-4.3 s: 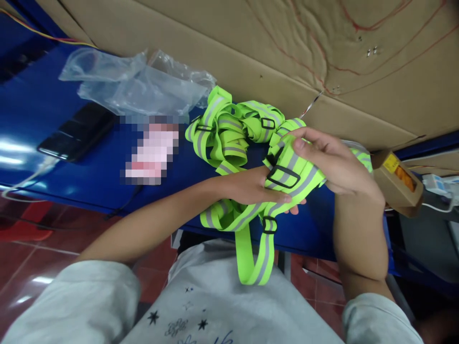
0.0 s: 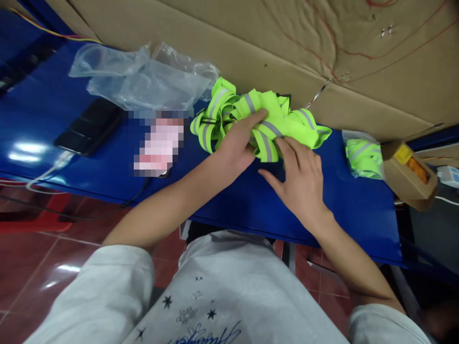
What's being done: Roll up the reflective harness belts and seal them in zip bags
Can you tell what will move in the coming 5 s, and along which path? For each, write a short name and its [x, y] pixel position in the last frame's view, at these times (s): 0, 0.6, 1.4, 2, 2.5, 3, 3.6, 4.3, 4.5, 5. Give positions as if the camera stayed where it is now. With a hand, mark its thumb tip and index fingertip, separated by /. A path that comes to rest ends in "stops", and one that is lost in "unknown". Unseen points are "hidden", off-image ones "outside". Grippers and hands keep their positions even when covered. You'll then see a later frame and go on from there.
neon green reflective harness belt: [269, 124] [229, 85] [283, 123] [282, 140] [300, 125] [293, 148] [276, 149] [295, 140] [306, 124] [300, 130]
left hand: [270, 110]/[272, 111] [237, 65]/[244, 61] [297, 125]/[287, 99] [297, 147]/[288, 132] [299, 179]/[298, 160] [290, 190]/[294, 174] [286, 177]/[282, 164] [299, 184]/[300, 173] [307, 181]/[304, 162] [291, 170]/[278, 168]
right hand: [270, 163]/[274, 149] [280, 187]/[286, 191] unknown

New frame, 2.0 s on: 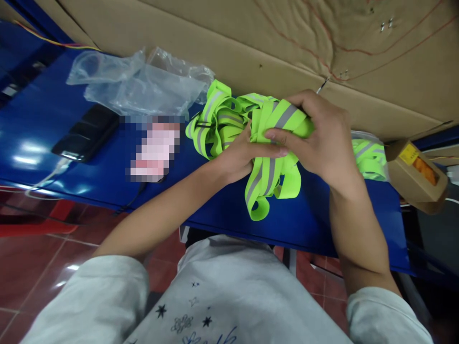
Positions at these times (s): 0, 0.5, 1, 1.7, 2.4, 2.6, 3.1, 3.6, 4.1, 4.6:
neon green reflective harness belt: [276, 143] [294, 128] [289, 151] [272, 153] [289, 144] [300, 127] [295, 133] [291, 137] [293, 140] [299, 123]
left hand: [291, 152]/[283, 135] [294, 185]/[294, 164] [286, 196]/[291, 178] [282, 182]/[278, 167] [294, 190]/[297, 178] [303, 187]/[300, 166] [287, 174]/[275, 172] [274, 181]/[281, 159] [286, 168]/[286, 155] [277, 122]/[280, 117]
right hand: [265, 130]/[277, 111] [291, 107]/[305, 92] [285, 120]/[280, 119] [258, 159]/[259, 119] [276, 130]/[283, 90] [289, 123]/[306, 69] [288, 120]/[292, 100] [290, 118]/[291, 106] [309, 99]/[284, 114] [319, 100]/[310, 95]

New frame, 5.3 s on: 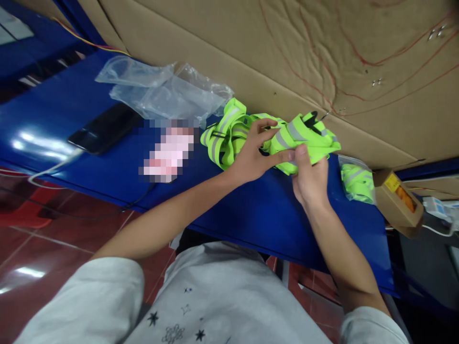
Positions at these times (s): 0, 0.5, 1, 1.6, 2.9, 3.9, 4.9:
neon green reflective harness belt: [305, 141] [323, 180] [317, 183] [329, 189] [317, 211] [306, 199] [310, 189]
clear plastic zip bag: [176, 99] [167, 94] [187, 80] [288, 186] [287, 186] [271, 172] [264, 171]
left hand: [299, 157]/[292, 135] [176, 98]/[151, 100] [180, 87]/[178, 84] [271, 211]/[313, 201] [291, 207]/[314, 178] [284, 199]/[308, 176] [291, 205]/[303, 172]
right hand: [297, 143]/[291, 133] [323, 177]/[324, 172] [311, 183]/[313, 175] [329, 181]/[327, 174] [316, 194]/[310, 196] [310, 188]/[307, 187] [304, 192]/[318, 178]

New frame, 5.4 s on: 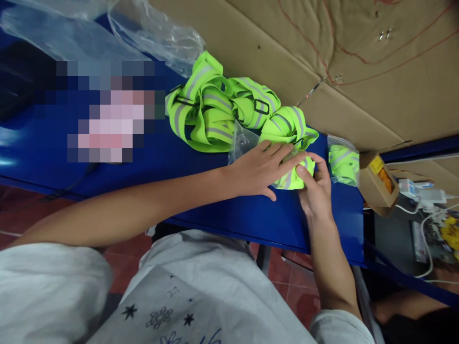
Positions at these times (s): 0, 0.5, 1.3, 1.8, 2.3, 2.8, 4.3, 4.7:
neon green reflective harness belt: [296, 172] [295, 172] [292, 174] [290, 178] [284, 187] [264, 190] [234, 193] [249, 198]
clear plastic zip bag: [250, 153] [249, 161] [250, 178] [250, 179] [248, 185] [248, 186] [247, 179] [249, 188]
left hand: [275, 191]/[303, 153] [278, 188]/[306, 145] [281, 192]/[299, 145] [276, 192]/[304, 148] [281, 193]/[311, 151] [278, 192]/[308, 146] [278, 195]/[311, 136] [256, 201]/[289, 141]
right hand: [295, 167]/[305, 157] [287, 184]/[304, 155] [290, 186]/[299, 152] [287, 181]/[285, 167] [282, 185]/[282, 176] [281, 187]/[267, 182] [269, 205]/[267, 186] [283, 179]/[285, 171]

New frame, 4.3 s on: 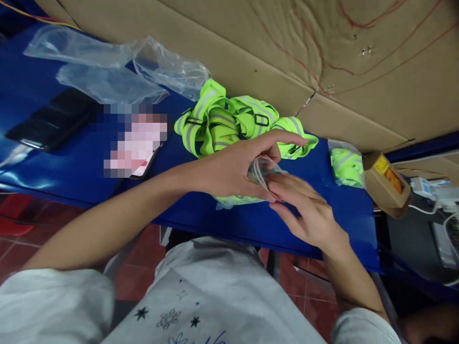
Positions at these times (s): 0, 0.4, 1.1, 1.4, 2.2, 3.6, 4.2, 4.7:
neon green reflective harness belt: [240, 199] [253, 203] [257, 199] [252, 198] [253, 203] [253, 216] [257, 209] [254, 214]
clear plastic zip bag: [251, 186] [253, 194] [259, 193] [254, 191] [255, 196] [253, 207] [257, 203] [254, 208]
left hand: [279, 199]/[304, 146] [259, 205]/[287, 150] [267, 169]/[271, 174] [260, 158]/[267, 168] [266, 182]/[271, 162] [268, 194]/[271, 173] [265, 170]/[258, 174] [266, 179]/[261, 181]
right hand: [273, 209]/[268, 192] [285, 185]/[285, 178] [290, 175]/[291, 172] [288, 178]/[292, 184] [282, 180]/[285, 185] [271, 188]/[275, 192] [275, 184]/[278, 190] [272, 189]/[274, 193]

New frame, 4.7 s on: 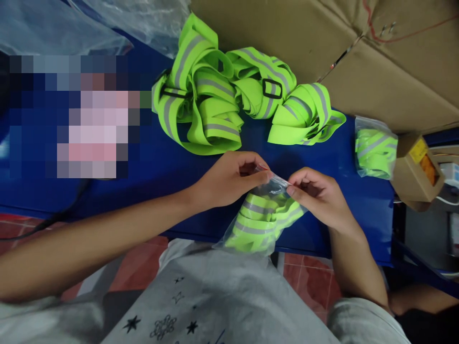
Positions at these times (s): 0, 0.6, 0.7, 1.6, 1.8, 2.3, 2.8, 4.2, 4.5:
neon green reflective harness belt: [262, 220] [260, 223] [260, 223] [275, 212] [325, 187] [361, 159] [370, 159] stops
clear plastic zip bag: [262, 213] [260, 218] [260, 218] [275, 208] [326, 184] [362, 156] [371, 155] stops
neon green reflective harness belt: [305, 116] [305, 116] [305, 116] [305, 116] [305, 116] [305, 116] [292, 143] [282, 198] [273, 218]
left hand: [280, 179]/[271, 179] [281, 184]/[275, 187] [281, 185]/[276, 188] [277, 170]/[276, 171] [268, 158]/[268, 163] [277, 172]/[279, 176] [273, 173]/[293, 133] [272, 169]/[289, 146] [284, 196]/[313, 176]
right hand: [285, 189]/[287, 192] [282, 190]/[285, 193] [282, 190]/[284, 192] [296, 177]/[296, 177] [357, 161]/[360, 159] [366, 123]/[363, 113] [310, 131]/[301, 123] [314, 160]/[302, 163] [299, 162]/[281, 159]

